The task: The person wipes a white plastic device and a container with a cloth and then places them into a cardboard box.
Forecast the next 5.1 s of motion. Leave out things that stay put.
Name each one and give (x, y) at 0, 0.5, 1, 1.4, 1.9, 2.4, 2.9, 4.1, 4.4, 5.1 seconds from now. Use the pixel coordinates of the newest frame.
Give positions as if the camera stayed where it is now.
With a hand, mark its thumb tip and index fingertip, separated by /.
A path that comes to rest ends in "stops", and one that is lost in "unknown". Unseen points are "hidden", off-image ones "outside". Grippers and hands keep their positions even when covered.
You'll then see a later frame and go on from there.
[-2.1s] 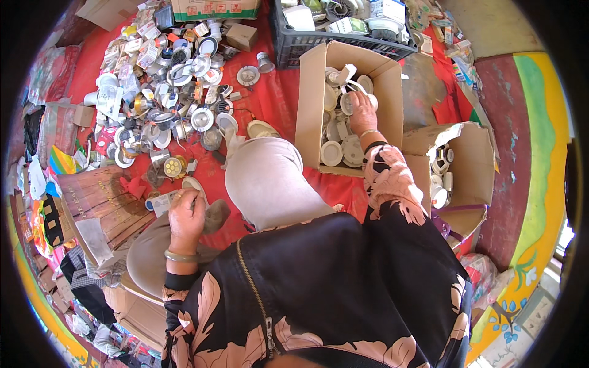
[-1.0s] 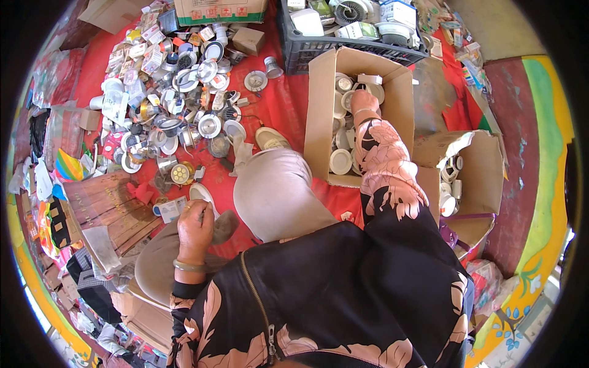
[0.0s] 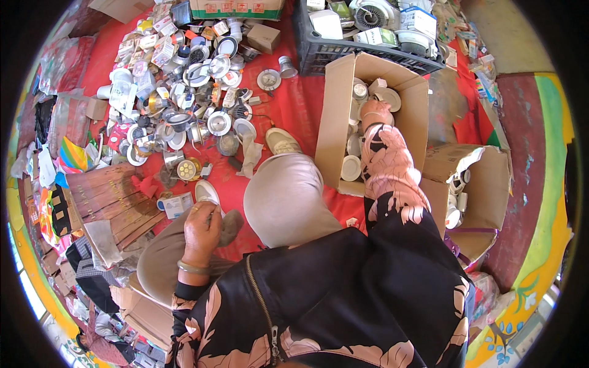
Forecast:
gray cleaning cloth: (230, 226) (231, 229) (207, 233) (198, 129) (281, 87) (216, 108) (222, 112) (243, 134) (241, 140) (247, 116)
white round downlight with blue-gray back: (197, 132) (197, 132) (197, 132) (197, 132) (197, 132) (197, 132) (197, 132) (204, 131) (210, 133) (228, 163)
crumpled white rag: (250, 156) (250, 156) (250, 156) (250, 156) (266, 145) (162, 141) (100, 226) (99, 238) stops
left hand: (217, 210)/(216, 210) (218, 210)/(217, 210) (152, 207)/(165, 203) (130, 167)/(144, 153) (274, 158)/(264, 150) (162, 157)/(162, 155) (88, 239)/(88, 236) (216, 138)/(193, 132) (213, 140)/(194, 134) (215, 160)/(218, 156)
right hand: (370, 108)/(373, 107) (378, 106)/(384, 104) (229, 178)/(214, 129) (191, 94)/(182, 76) (294, 53)/(290, 37) (213, 77)/(207, 67) (215, 84)/(210, 74) (241, 83)/(237, 69) (241, 83)/(238, 73) (251, 84)/(248, 70)

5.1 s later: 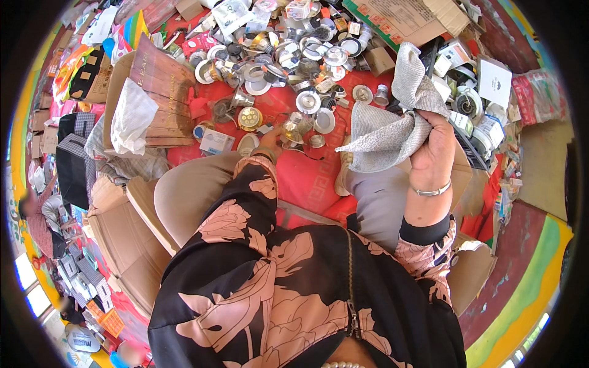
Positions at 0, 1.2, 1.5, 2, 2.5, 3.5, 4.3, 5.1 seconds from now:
gray cleaning cloth: (396, 120) (281, 58) (291, 33) (266, 47) (270, 50) (347, 52) (324, 65) (327, 118)
white round downlight with blue-gray back: (292, 135) (278, 64) (278, 59) (267, 58) (272, 59) (270, 45) (262, 41) (299, 42)
left hand: (283, 126)/(285, 124) (255, 40)/(293, 29) (259, 38)/(291, 32) (252, 38)/(279, 33) (253, 38)/(282, 33) (243, 36)/(267, 25) (229, 38)/(251, 22) (303, 65)/(301, 29)
right hand: (420, 106)/(417, 94) (287, 87)/(294, 48) (286, 42)/(301, 21) (277, 63)/(279, 45) (280, 64)/(284, 47) (356, 27)/(354, 14) (340, 35)/(330, 27) (344, 40)/(335, 34)

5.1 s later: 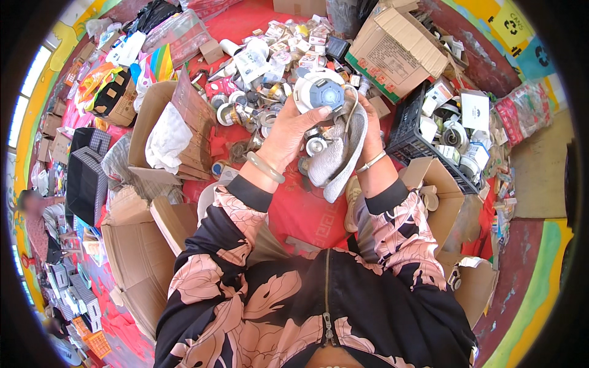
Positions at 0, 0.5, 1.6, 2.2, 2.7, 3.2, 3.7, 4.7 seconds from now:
gray cleaning cloth: (339, 152) (350, 140) (372, 131) (335, 130) (347, 128) (370, 111) (340, 148) (346, 158)
white round downlight with blue-gray back: (320, 94) (317, 97) (302, 95) (315, 120) (319, 122) (302, 103) (314, 122) (313, 129)
left hand: (327, 110)/(322, 84) (326, 116)/(307, 80) (312, 118)/(290, 83) (323, 145)/(313, 107) (325, 146)/(320, 107) (302, 126)/(289, 85) (320, 146)/(312, 110) (314, 149)/(314, 111)
right hand: (351, 92)/(344, 88) (343, 97)/(343, 90) (371, 103)/(366, 97) (328, 108)/(328, 95) (342, 117)/(336, 98) (383, 96)/(368, 89) (327, 115)/(329, 110) (334, 125)/(325, 119)

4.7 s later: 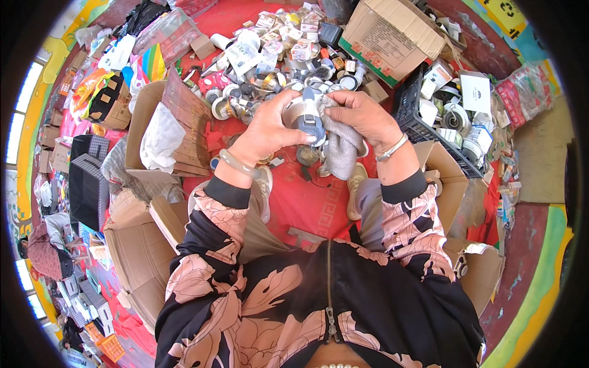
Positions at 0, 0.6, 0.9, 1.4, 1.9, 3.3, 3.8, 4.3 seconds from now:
gray cleaning cloth: (341, 145) (340, 135) (337, 118) (341, 126) (376, 111) (341, 128) (326, 124) (329, 145)
white round downlight with blue-gray back: (306, 117) (303, 95) (313, 116) (306, 110) (317, 135) (336, 83) (284, 75) (305, 100)
left hand: (307, 138)/(305, 99) (308, 118)/(296, 90) (314, 138)/(306, 112) (313, 133)/(308, 102) (317, 153)/(315, 129) (243, 79)/(244, 62) (291, 94)/(280, 69) (313, 124)/(310, 89)
right hand: (327, 111)/(318, 106) (339, 96)/(332, 94) (336, 97)/(331, 80) (332, 101)/(334, 100) (322, 115)/(329, 111) (362, 73)/(352, 76) (354, 74)/(346, 85) (329, 91)/(320, 93)

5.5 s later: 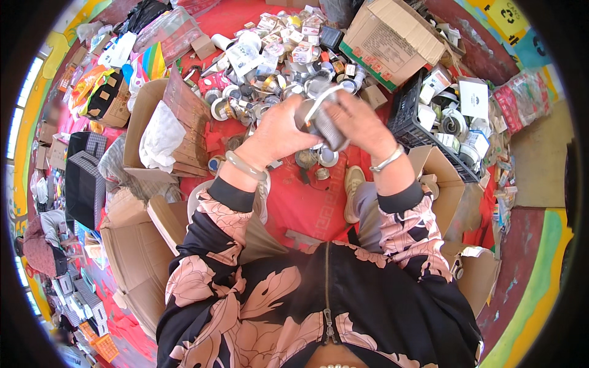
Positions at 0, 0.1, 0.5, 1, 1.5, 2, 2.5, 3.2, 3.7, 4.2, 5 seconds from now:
gray cleaning cloth: (329, 124) (327, 133) (337, 146) (362, 131) (320, 150) (329, 144) (344, 114) (330, 109) (328, 110) (299, 107) (332, 116)
white round downlight with blue-gray back: (309, 117) (307, 123) (315, 136) (300, 114) (308, 108) (309, 107) (276, 85) (285, 93) (295, 106) (285, 101) (312, 119)
left hand: (318, 139)/(306, 111) (316, 146)/(305, 120) (315, 155)/(308, 129) (303, 138)/(296, 107) (314, 125)/(313, 94) (311, 117)/(312, 94) (246, 85)/(267, 71) (262, 80)/(289, 76) (279, 88)/(303, 83) (268, 85)/(294, 79) (298, 93)/(316, 92)
right hand: (333, 101)/(331, 95) (322, 116)/(319, 111) (330, 121)/(322, 114) (372, 92)/(362, 84) (328, 95)/(325, 88) (330, 90)/(335, 90) (380, 72)/(367, 69) (337, 91)/(339, 81) (327, 82)/(335, 76) (311, 116)/(302, 98) (333, 94)/(328, 79)

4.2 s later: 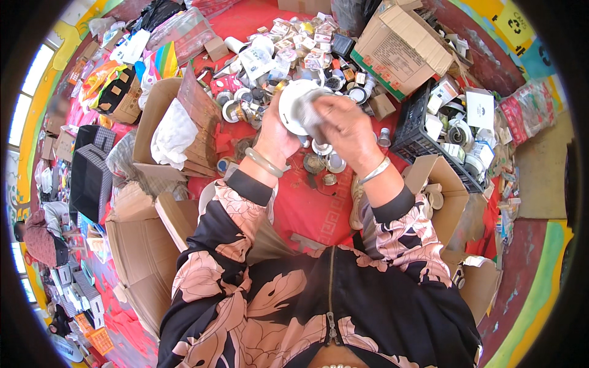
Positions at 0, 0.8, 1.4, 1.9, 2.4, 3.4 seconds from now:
gray cleaning cloth: (313, 112) (344, 122) (305, 109) (302, 123) (309, 119) (364, 118)
white round downlight with blue-gray back: (299, 106) (324, 125) (312, 127) (305, 105) (305, 121) (288, 102)
left hand: (283, 89)/(308, 85) (312, 98)/(329, 98) (310, 101)/(324, 98) (283, 88)/(310, 87) (302, 98)/(319, 98) (265, 87)/(290, 77)
right hand: (323, 121)/(316, 103) (345, 101)/(341, 87) (318, 125)/(310, 108) (317, 126)/(307, 114) (323, 116)/(312, 106) (372, 96)/(366, 88)

